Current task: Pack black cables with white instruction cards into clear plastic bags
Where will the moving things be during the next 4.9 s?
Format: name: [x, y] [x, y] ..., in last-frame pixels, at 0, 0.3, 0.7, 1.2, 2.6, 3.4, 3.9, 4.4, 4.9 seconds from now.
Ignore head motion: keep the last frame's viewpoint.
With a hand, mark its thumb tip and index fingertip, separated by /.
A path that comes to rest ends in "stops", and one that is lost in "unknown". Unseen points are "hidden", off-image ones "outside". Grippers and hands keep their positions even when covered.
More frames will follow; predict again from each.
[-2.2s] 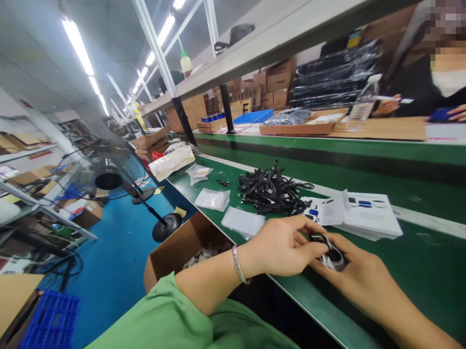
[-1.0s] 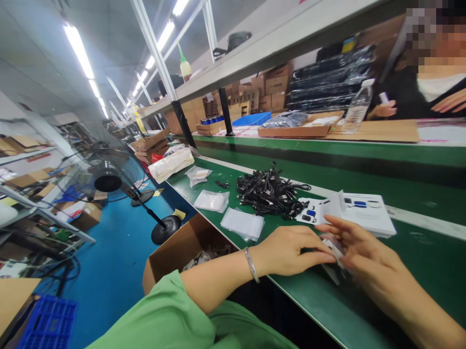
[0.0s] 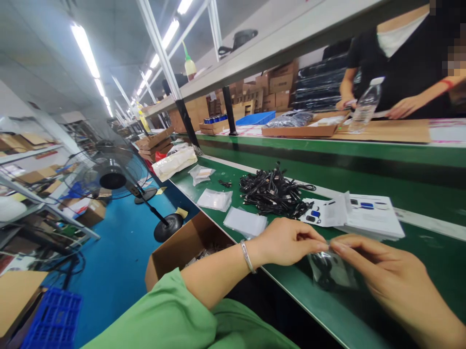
clear plastic bag with cable and card: [332, 269] [324, 282] [220, 253] hidden hidden hidden hidden hidden hidden
clear plastic bag: [245, 223] [245, 223] [245, 223] [250, 220] [372, 236] [376, 253] [369, 250] [407, 240] [387, 249]
left hand: [339, 253]/[325, 249] [324, 260]/[314, 264] [229, 236]/[225, 240] [261, 234]/[257, 235] [391, 238]/[401, 233] [371, 248]/[380, 254] [365, 246]/[371, 256] [374, 242]/[374, 237] [374, 248]/[378, 230]
right hand: [328, 245]/[327, 250] [321, 256]/[325, 272] [307, 255]/[308, 264] [306, 256]/[311, 266] [396, 230]/[381, 239] unknown

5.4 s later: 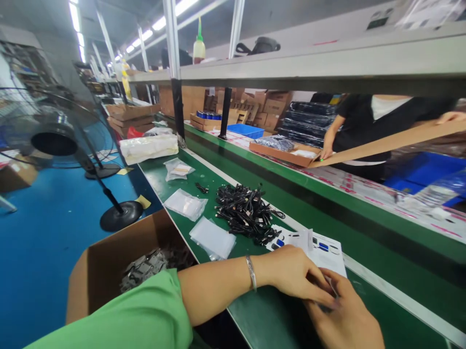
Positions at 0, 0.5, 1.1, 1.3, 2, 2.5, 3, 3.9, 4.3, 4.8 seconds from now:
clear plastic bag: [331, 294] [344, 296] [353, 301] [353, 302] [352, 306] [339, 304] [322, 293] [333, 292] [330, 296] [333, 298]
white instruction card: [288, 238] [301, 249] [308, 229] [338, 265] [314, 275] [317, 273] [316, 272] [321, 268] [324, 275] [327, 282]
left hand: [332, 313]/[329, 300] [319, 281]/[307, 245] [295, 237]/[301, 230] [330, 272]/[323, 260] [348, 278]/[319, 265] [334, 260]/[307, 261] [321, 266]/[312, 273] [332, 282]/[315, 262] [338, 284]/[324, 267] [336, 277]/[316, 285]
right hand: [307, 289]/[312, 274] [318, 279]/[326, 279] [324, 272]/[327, 273] unknown

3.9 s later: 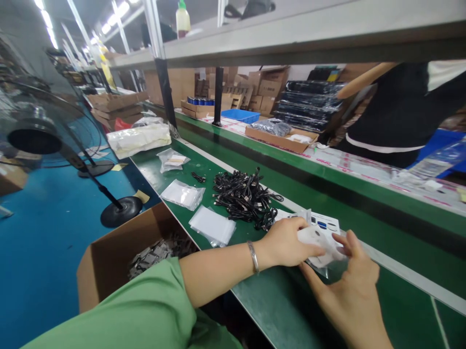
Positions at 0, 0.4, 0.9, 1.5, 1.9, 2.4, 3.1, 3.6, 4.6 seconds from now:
clear plastic bag: [331, 266] [329, 269] [332, 271] [337, 271] [332, 269] [336, 263] [321, 263] [318, 267] [331, 262]
white instruction card: [320, 244] [323, 251] [327, 256] [338, 268] [333, 266] [338, 262] [321, 261] [320, 269] hidden
coiled black cable: hidden hidden hidden hidden hidden hidden [255, 194] [316, 249] [330, 261]
left hand: [330, 257]/[314, 239] [337, 258]/[323, 243] [335, 252]/[315, 260] [344, 260]/[325, 274] [332, 263]/[321, 270] [325, 243]/[315, 236] [253, 199]/[256, 195] [326, 243]/[305, 230] [330, 273]/[322, 269]
right hand: [299, 256]/[346, 228] [313, 261]/[320, 239] [315, 262]/[323, 251] [319, 259]/[327, 250] [316, 260]/[324, 247] [315, 255]/[326, 256] [302, 256]/[308, 250] [298, 261]/[299, 251] [309, 258]/[320, 238]

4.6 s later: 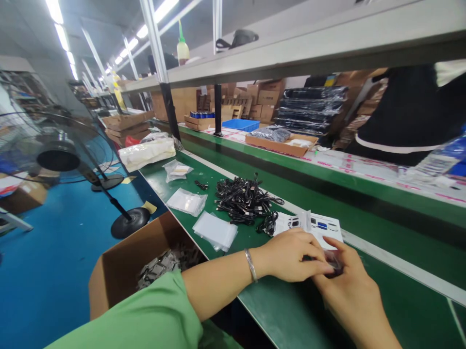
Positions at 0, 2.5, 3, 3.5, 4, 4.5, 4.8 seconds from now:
clear plastic bag: [215, 231] [215, 228] [218, 229] [359, 253] [326, 258] [332, 273] [338, 264]
left hand: [332, 273]/[325, 270] [223, 239]/[223, 243] [217, 222]/[219, 225] [333, 259]/[343, 259] [317, 251]/[330, 247] [329, 253]/[324, 242] [339, 265]/[320, 265]

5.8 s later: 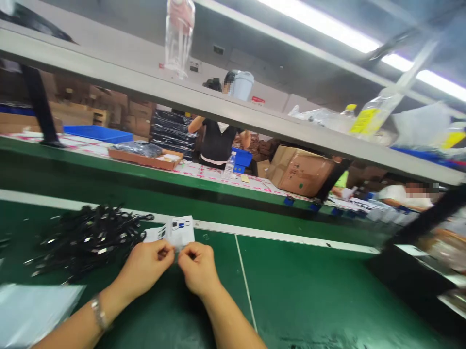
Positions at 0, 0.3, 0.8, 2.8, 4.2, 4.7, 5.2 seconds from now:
clear plastic bag: [176, 252] [181, 247] [188, 250] [203, 248] [192, 255] stops
white instruction card: [158, 238] [158, 238] [158, 238] [189, 236] [179, 249] stops
left hand: [175, 250]/[172, 260] [177, 242]/[177, 237] [184, 259]/[189, 258] [182, 244]/[182, 231] [181, 247]/[175, 240] [182, 248]/[170, 253] [187, 252]/[160, 259]
right hand: [171, 248]/[175, 249] [181, 248]/[187, 259] [177, 256]/[178, 239] [187, 238]/[197, 235] [181, 256]/[184, 243] [179, 258]/[181, 239] [177, 257]/[185, 232]

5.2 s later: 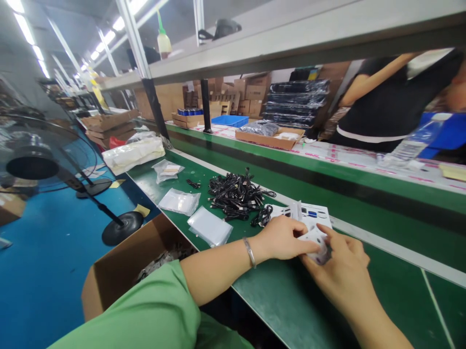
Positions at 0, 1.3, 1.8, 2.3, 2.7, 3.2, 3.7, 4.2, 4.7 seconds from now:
clear plastic bag: [321, 254] [321, 251] [315, 251] [310, 251] stops
white instruction card: [316, 241] [319, 247] [314, 249] [310, 250] [307, 251] [307, 257] [306, 257] [309, 255] [309, 253]
coiled black cable: hidden hidden hidden [234, 206] [243, 204] [297, 242] [297, 244] [290, 242] [289, 242]
left hand: [326, 252]/[291, 241] [320, 257]/[308, 249] [282, 229]/[278, 225] [231, 215]/[233, 215] [243, 203]/[244, 204] [309, 239]/[286, 227] [302, 234]/[278, 230] [298, 233]/[276, 228] [286, 239]/[274, 233]
right hand: [302, 247]/[315, 225] [308, 249]/[307, 235] unknown

